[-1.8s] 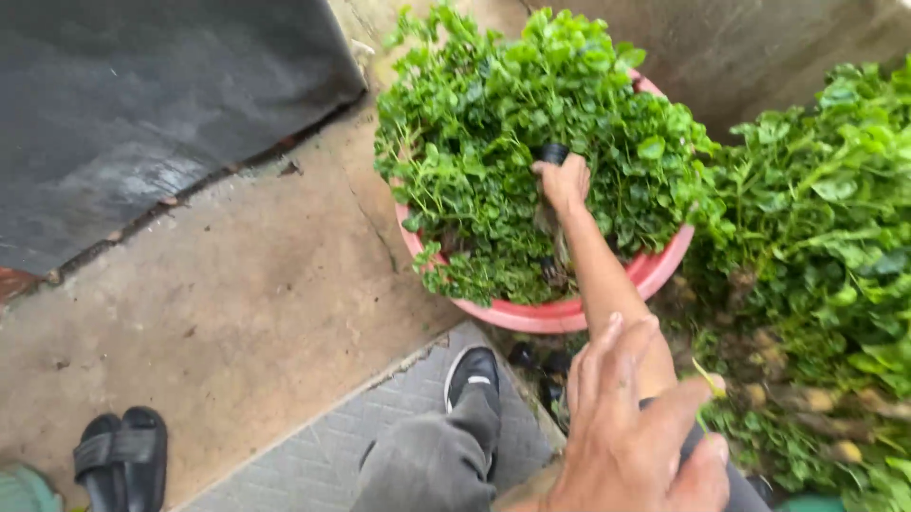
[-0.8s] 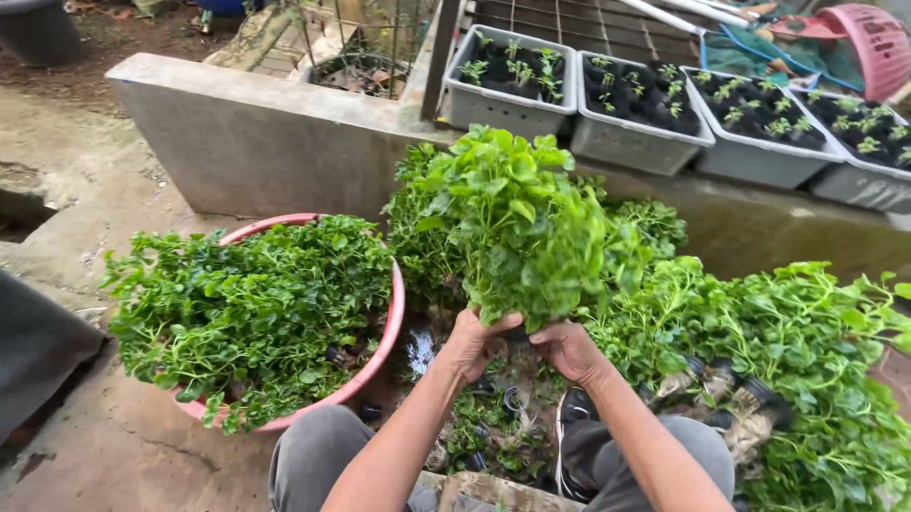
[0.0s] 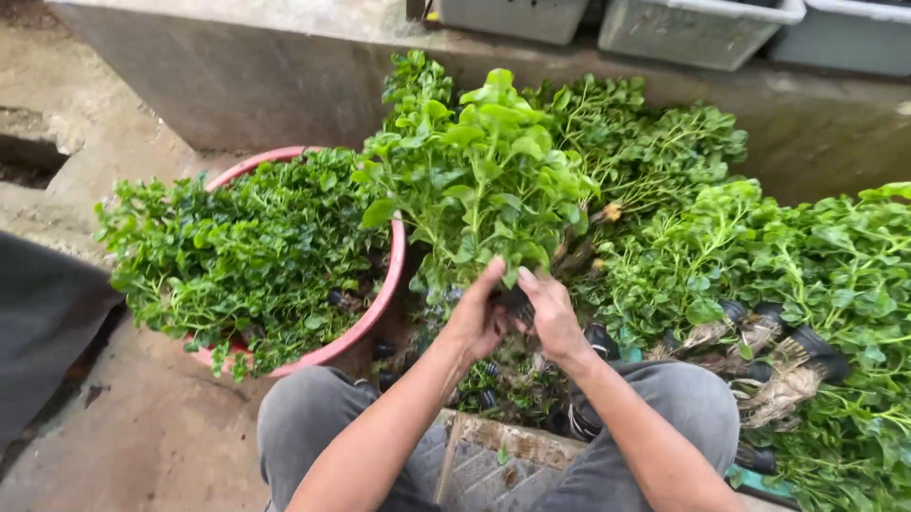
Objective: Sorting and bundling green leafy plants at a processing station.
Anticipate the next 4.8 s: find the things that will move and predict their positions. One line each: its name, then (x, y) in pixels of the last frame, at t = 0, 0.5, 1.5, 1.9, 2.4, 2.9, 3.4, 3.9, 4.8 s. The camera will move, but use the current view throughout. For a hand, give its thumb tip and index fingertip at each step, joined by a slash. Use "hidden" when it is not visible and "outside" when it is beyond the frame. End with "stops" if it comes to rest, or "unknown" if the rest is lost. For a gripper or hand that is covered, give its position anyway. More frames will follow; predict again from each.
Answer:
leafy green watercress bunch with roots: (484, 185) (421, 210) (389, 202) (404, 199) (375, 202) (431, 175) (442, 195) (445, 182) (446, 153)
small black plastic net pot: (515, 302) (473, 270) (442, 243) (469, 253) (442, 239) (470, 235) (470, 239) (469, 242) (407, 167)
left hand: (503, 269)/(525, 283) (459, 241)/(475, 250) (434, 219)/(440, 222) (463, 225)/(463, 228) (434, 211)/(439, 214) (468, 212)/(472, 216) (464, 222)/(469, 224) (454, 207)/(474, 218) (477, 171)/(469, 179)
right hand: (532, 271)/(513, 281) (505, 308)/(500, 297) (507, 318)/(498, 305) (499, 305)/(512, 289) (520, 335)/(534, 327) (502, 300)/(502, 316) (495, 314)/(502, 333) (497, 312)/(504, 329) (504, 349)/(509, 360)

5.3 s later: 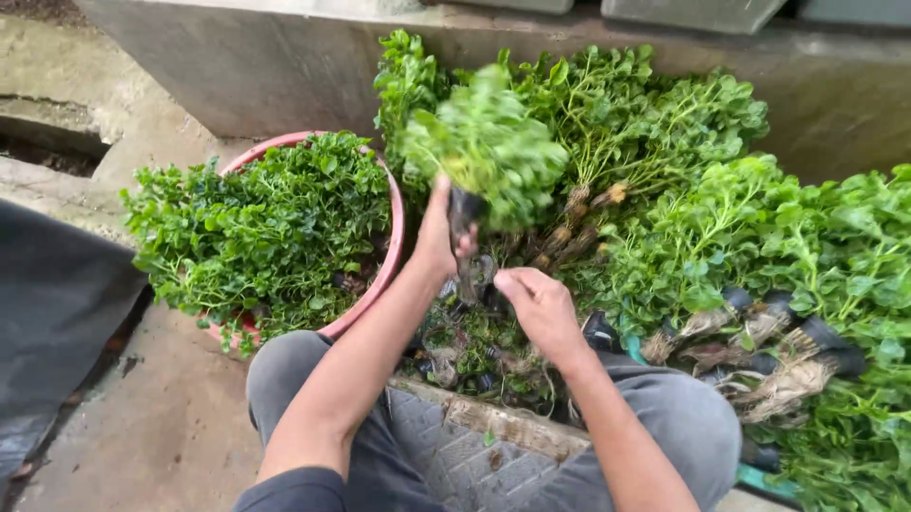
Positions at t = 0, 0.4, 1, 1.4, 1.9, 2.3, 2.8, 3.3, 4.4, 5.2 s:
leafy green watercress bunch with roots: (484, 149) (543, 195) (465, 203) (409, 175) (416, 189) (430, 205) (441, 195) (433, 185) (425, 184) (372, 203)
small black plastic net pot: (465, 208) (493, 283) (511, 295) hidden hidden hidden hidden hidden hidden hidden
left hand: (438, 179)/(466, 213) (491, 254)/(484, 237) (493, 251)/(495, 258) (455, 222)/(455, 219) (472, 234)/(470, 232) (497, 261)/(492, 251) (499, 305)/(503, 273) (486, 297)/(490, 255) (469, 244)/(466, 250) (453, 233)/(445, 241)
right hand: (504, 286)/(502, 283) (501, 270)/(508, 275) (492, 298)/(504, 313) (511, 329)/(534, 310) (494, 320)/(491, 316) (499, 309)/(496, 307) (533, 296)/(534, 293) (554, 286)/(547, 283) (533, 299)/(525, 289) (504, 382)/(497, 388)

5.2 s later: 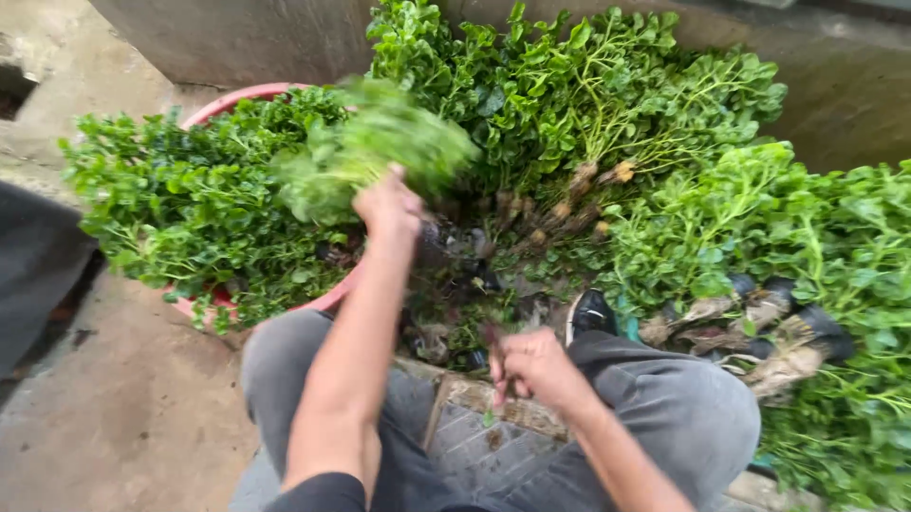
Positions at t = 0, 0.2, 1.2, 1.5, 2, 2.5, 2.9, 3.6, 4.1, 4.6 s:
leafy green watercress bunch with roots: (377, 149) (347, 106) (521, 140) (535, 139) (473, 158) (455, 157) (482, 192) (487, 196) (551, 142) (583, 239)
leafy watercress sprig: hidden hidden hidden hidden hidden (529, 251) (482, 355) (501, 319) outside hidden
left hand: (465, 188)/(455, 195) (446, 190)/(436, 191) (501, 238)/(459, 189) (493, 231)/(473, 235) (508, 242)/(513, 240) (484, 228)/(487, 224) (504, 241)/(506, 244) (467, 240)/(458, 243) (502, 245)/(497, 242) (530, 301)/(519, 298)
right hand: (515, 345)/(507, 351) (540, 325)/(535, 315) (544, 203)/(529, 196) (532, 191)/(530, 188) (502, 215)/(506, 180) (517, 250)/(511, 246) (526, 236)/(519, 233) (514, 342)/(502, 332) outside (546, 310)/(530, 308)

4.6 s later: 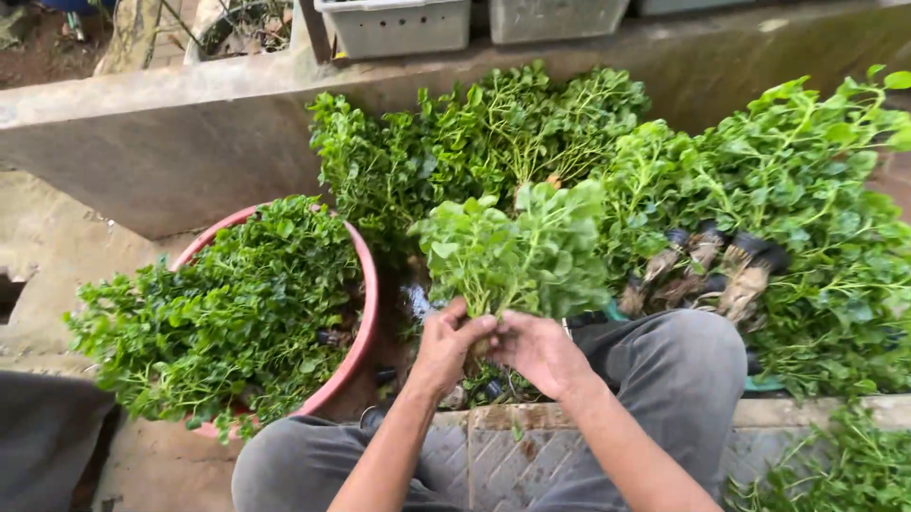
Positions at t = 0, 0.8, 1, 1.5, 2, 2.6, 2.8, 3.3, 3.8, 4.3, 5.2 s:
leafy green watercress bunch with roots: (515, 253) (473, 274) (470, 252) (495, 254) (503, 260) (489, 244) (482, 256) (487, 272) (496, 277) (499, 269) (498, 251)
left hand: (491, 320)/(482, 321) (469, 332)/(469, 330) (462, 334)/(460, 329) (485, 345)/(486, 337) (485, 349)/(492, 327) (476, 342)/(482, 342) (465, 339)/(472, 345) (470, 333)/(475, 350) (466, 341)/(482, 356) (481, 347)/(481, 344) (485, 346)/(468, 324)
right hand: (509, 324)/(496, 328) (469, 335)/(465, 323) (499, 346)/(497, 332) (469, 320)/(476, 310) (475, 334)/(468, 321) (497, 323)/(496, 316) (497, 326)/(491, 321) (494, 345)/(504, 342) (481, 333)/(480, 325) (469, 331)/(474, 302) (496, 341)/(501, 328)

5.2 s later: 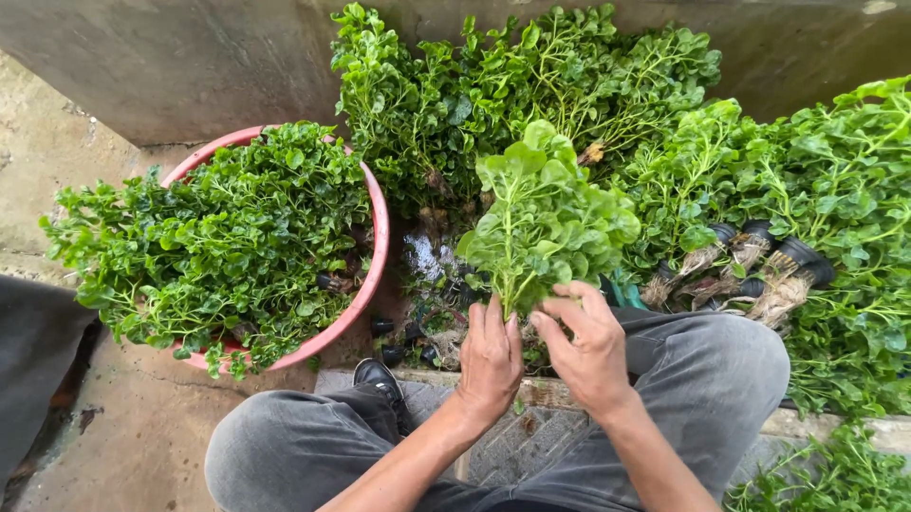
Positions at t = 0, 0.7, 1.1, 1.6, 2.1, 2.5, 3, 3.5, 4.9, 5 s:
leafy green watercress bunch with roots: (545, 220) (563, 232) (550, 263) (537, 248) (516, 172) (617, 200) (550, 182) (542, 197) (534, 210) (538, 209)
left hand: (512, 320)/(497, 294) (527, 343)/(521, 311) (526, 330)/(513, 305) (501, 312)/(495, 294) (477, 259)/(486, 265) (536, 277)/(537, 283) (530, 288)/(542, 298) (539, 295)/(546, 304) (532, 294)/(541, 306) (530, 297)/(536, 310)
right hand: (530, 319)/(538, 306) (507, 329)/(517, 320) (522, 313)/(521, 316) (556, 326)/(561, 318) outside/(883, 511) (639, 349)/(642, 329) (563, 293)/(558, 290) (590, 293)/(591, 290) (551, 307)/(561, 291) (548, 309)/(558, 284)

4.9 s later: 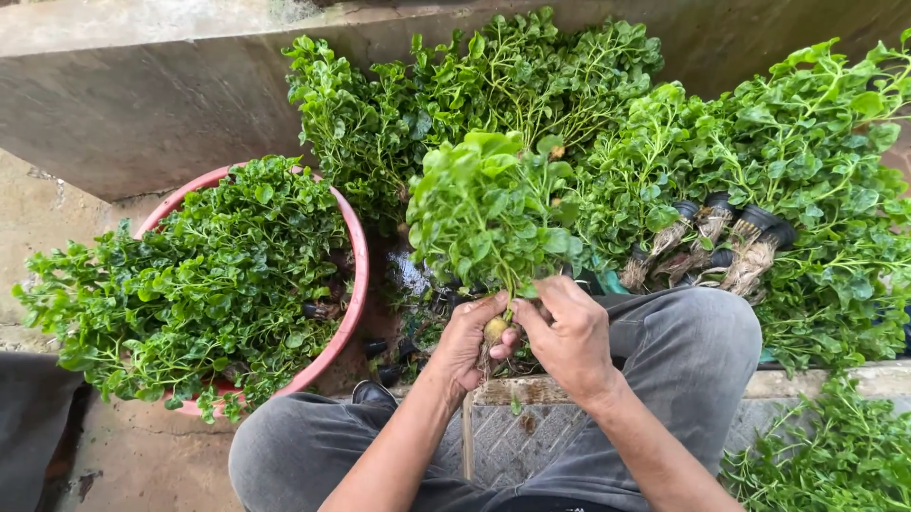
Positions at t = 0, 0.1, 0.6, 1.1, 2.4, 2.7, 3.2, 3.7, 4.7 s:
leafy green watercress bunch with roots: (491, 213) (495, 212) (493, 216) (484, 203) (495, 207) (480, 230) (469, 230) (486, 226) (506, 208)
long-stemmed watercress sprig: hidden hidden hidden hidden hidden (543, 244) (570, 320) (736, 216) hidden
left hand: (503, 294)/(513, 304) (501, 297)/(510, 309) (493, 289)/(517, 293) (501, 302)/(518, 304) (516, 294)/(521, 295) (511, 295)/(524, 301) (512, 292)/(520, 300) (517, 314)/(510, 327) (518, 322)/(515, 298)
right hand: (519, 304)/(527, 287) (517, 306)/(523, 280) (526, 322)/(524, 312) (523, 309)/(525, 303) (542, 296)/(539, 278) (533, 303)/(528, 282) (537, 346)/(535, 330) (683, 272)/(678, 272) (519, 311)/(533, 281)

